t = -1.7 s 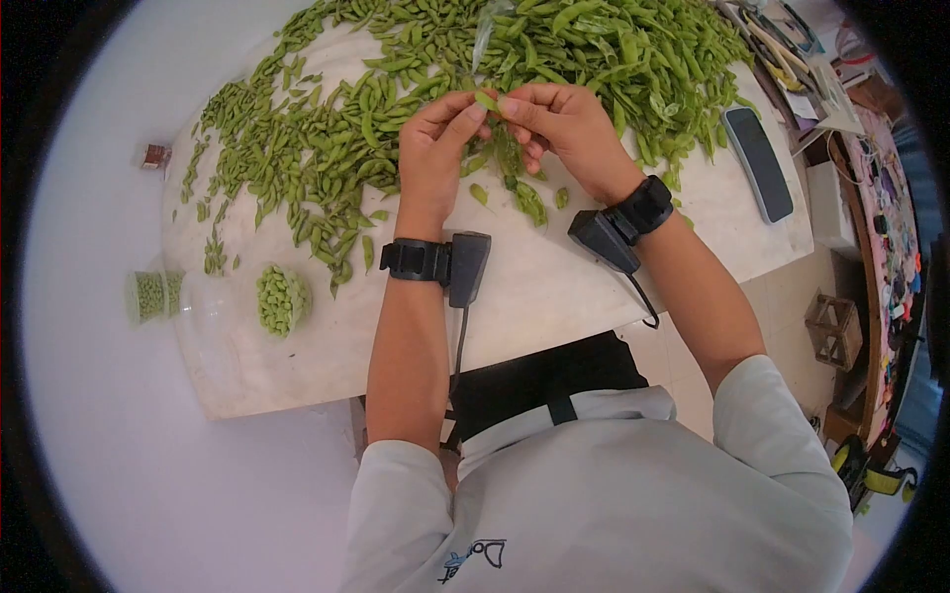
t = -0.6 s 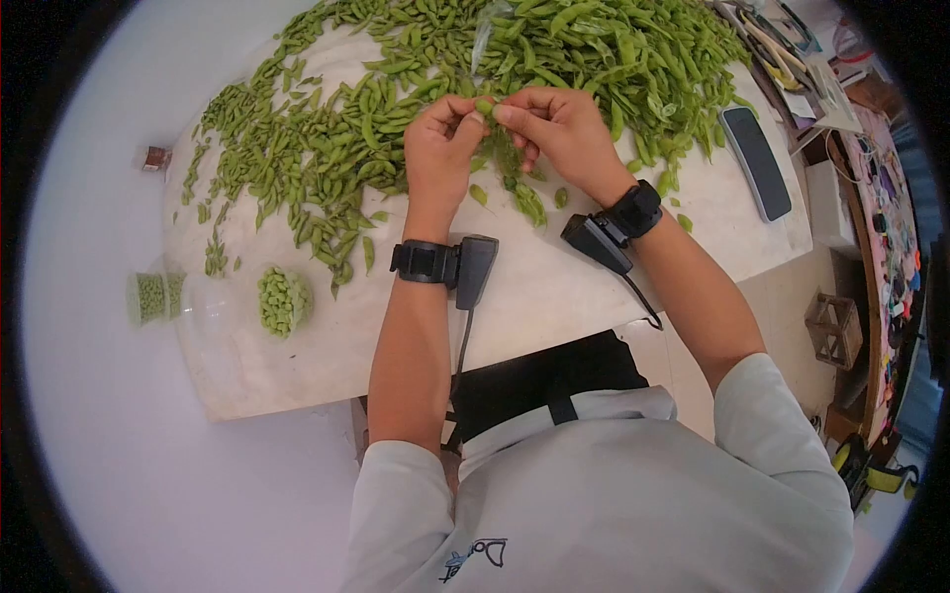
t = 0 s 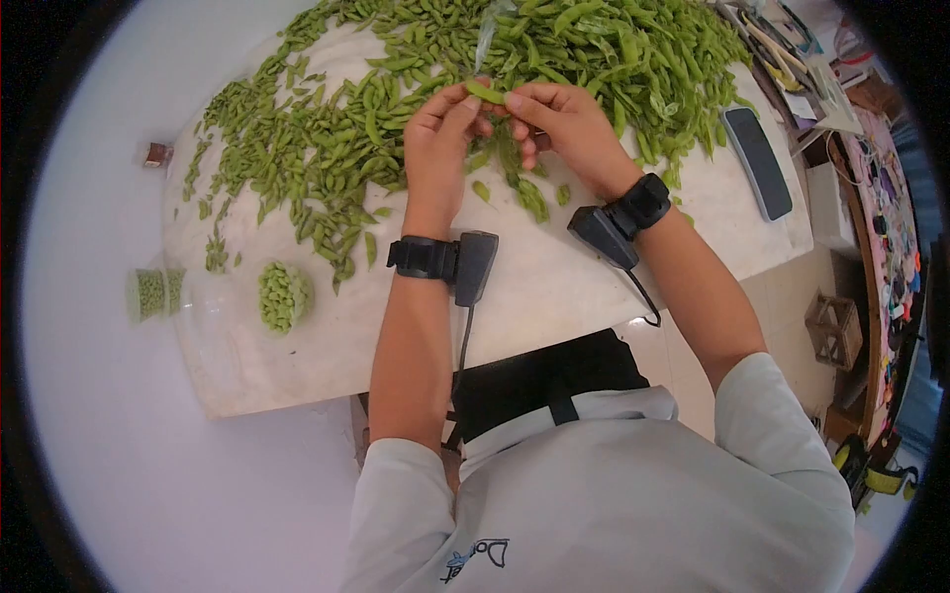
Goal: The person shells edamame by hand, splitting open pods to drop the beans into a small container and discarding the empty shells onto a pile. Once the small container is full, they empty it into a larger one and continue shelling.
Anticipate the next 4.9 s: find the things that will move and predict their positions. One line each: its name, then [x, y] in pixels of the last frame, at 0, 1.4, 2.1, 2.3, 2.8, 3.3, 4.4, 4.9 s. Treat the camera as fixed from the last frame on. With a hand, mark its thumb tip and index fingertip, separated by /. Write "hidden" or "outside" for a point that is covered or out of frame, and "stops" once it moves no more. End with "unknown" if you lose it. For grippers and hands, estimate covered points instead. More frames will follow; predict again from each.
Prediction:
green edamame pod: [485, 93] [487, 91] [488, 96] [492, 96] [487, 107] [504, 110] stops
left hand: [473, 100]/[484, 96] [482, 110]/[491, 108] [484, 108]/[496, 105] [490, 107]/[501, 101] [483, 114]/[488, 99] [492, 116]/[494, 92] [496, 121]/[491, 109] [464, 99]/[466, 93]
right hand: [513, 100]/[507, 120] [511, 102]/[509, 124] [513, 100]/[519, 138] [516, 97]/[524, 137] [505, 107]/[509, 119] [517, 98]/[517, 119] stops

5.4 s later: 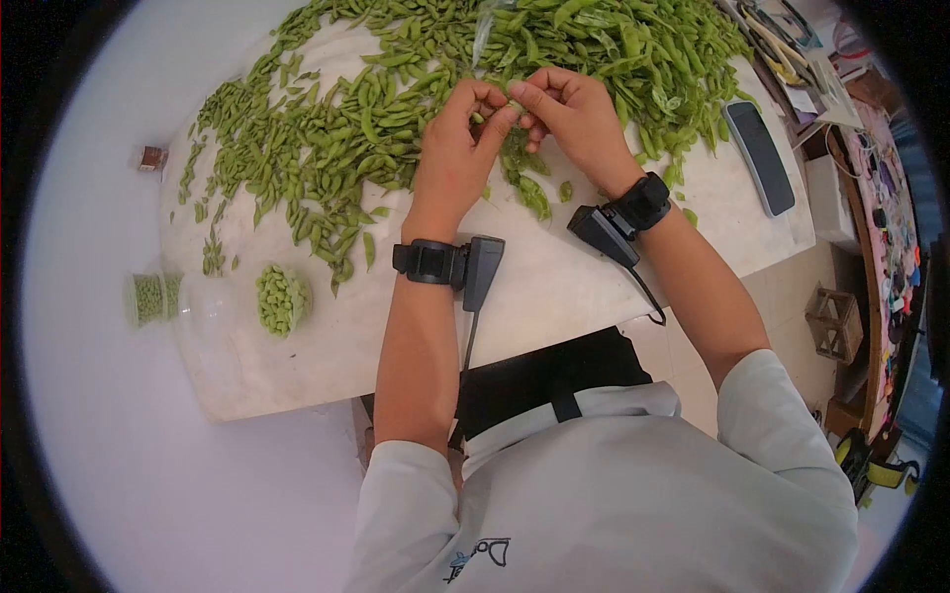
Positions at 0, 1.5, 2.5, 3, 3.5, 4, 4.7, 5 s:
left hand: [509, 113]/[495, 104] [508, 108]/[500, 106] [215, 299]/[219, 279] [225, 273]/[249, 263] [389, 85]/[386, 74] [422, 55]/[416, 43] [485, 105]/[490, 91] [484, 105]/[492, 94]
right hand: [516, 89]/[518, 106] [515, 92]/[518, 112] [504, 111]/[486, 113] [504, 117]/[489, 117] [504, 118]/[491, 115] [509, 104]/[501, 98] [511, 94]/[500, 103] [511, 92]/[502, 108]

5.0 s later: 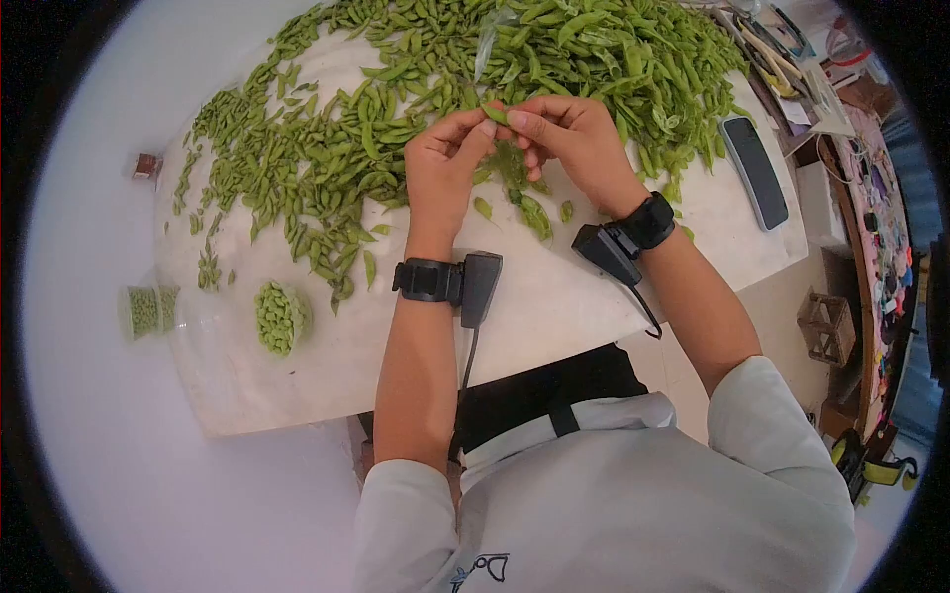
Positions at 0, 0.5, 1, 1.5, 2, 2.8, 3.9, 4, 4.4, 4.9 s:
left hand: [489, 125]/[497, 113] [483, 127]/[492, 119] [485, 130]/[491, 130] [469, 123]/[480, 115] [489, 126]/[491, 118] [490, 128]/[496, 131] [502, 124]/[500, 119] [502, 124]/[499, 118] [494, 129]/[495, 129] [490, 132]/[496, 132]
right hand: [518, 114]/[507, 129] [512, 125]/[504, 129] [512, 123]/[508, 138] [507, 129]/[498, 147] [519, 115]/[514, 140] [513, 119]/[518, 154] [522, 110]/[514, 144] [518, 112]/[514, 146] [514, 116]/[518, 154] [515, 118]/[521, 156]

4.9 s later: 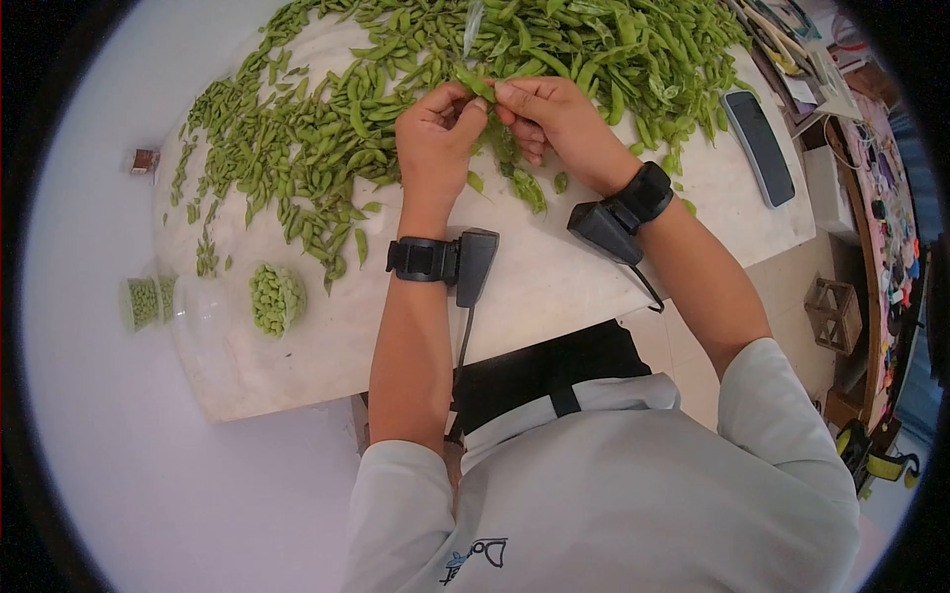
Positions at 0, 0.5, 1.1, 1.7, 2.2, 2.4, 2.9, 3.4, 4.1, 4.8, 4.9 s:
green edamame pod: [475, 83] [481, 77] [491, 91] [485, 105] [498, 89] [497, 93] [487, 103] hidden hidden [506, 81] [504, 70]
left hand: [477, 104]/[484, 103] [473, 89]/[477, 79] [476, 84]/[486, 84] [470, 97]/[487, 86] [491, 94]/[485, 90] [498, 101]/[488, 89] [486, 110]/[479, 114] [357, 93]/[392, 126] [218, 303]/[240, 289] [487, 62]/[507, 70] [478, 55]/[494, 60]
right hand: [501, 87]/[509, 126] [513, 77]/[520, 118] [499, 95]/[500, 128] [496, 107]/[510, 134] [508, 85]/[513, 117] [508, 88]/[516, 120] [493, 109]/[509, 140] [498, 94]/[521, 127] [495, 99]/[517, 130] [518, 84]/[504, 119] [526, 69]/[512, 104]

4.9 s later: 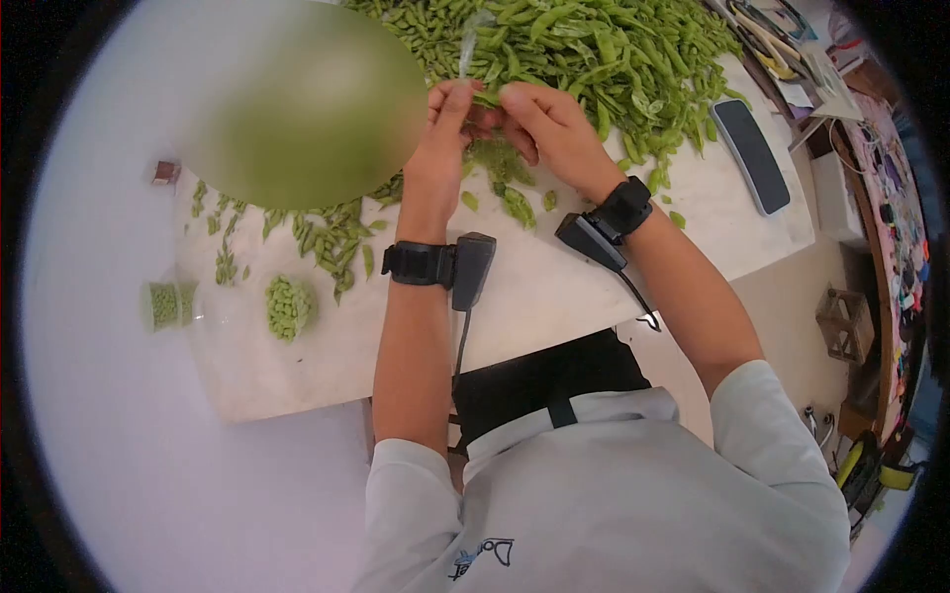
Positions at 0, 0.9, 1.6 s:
left hand: [463, 86]/[480, 88] [480, 121]/[477, 116] [473, 114]/[472, 117]
right hand: [505, 97]/[496, 129] [498, 117]/[498, 116] [493, 105]/[494, 118]

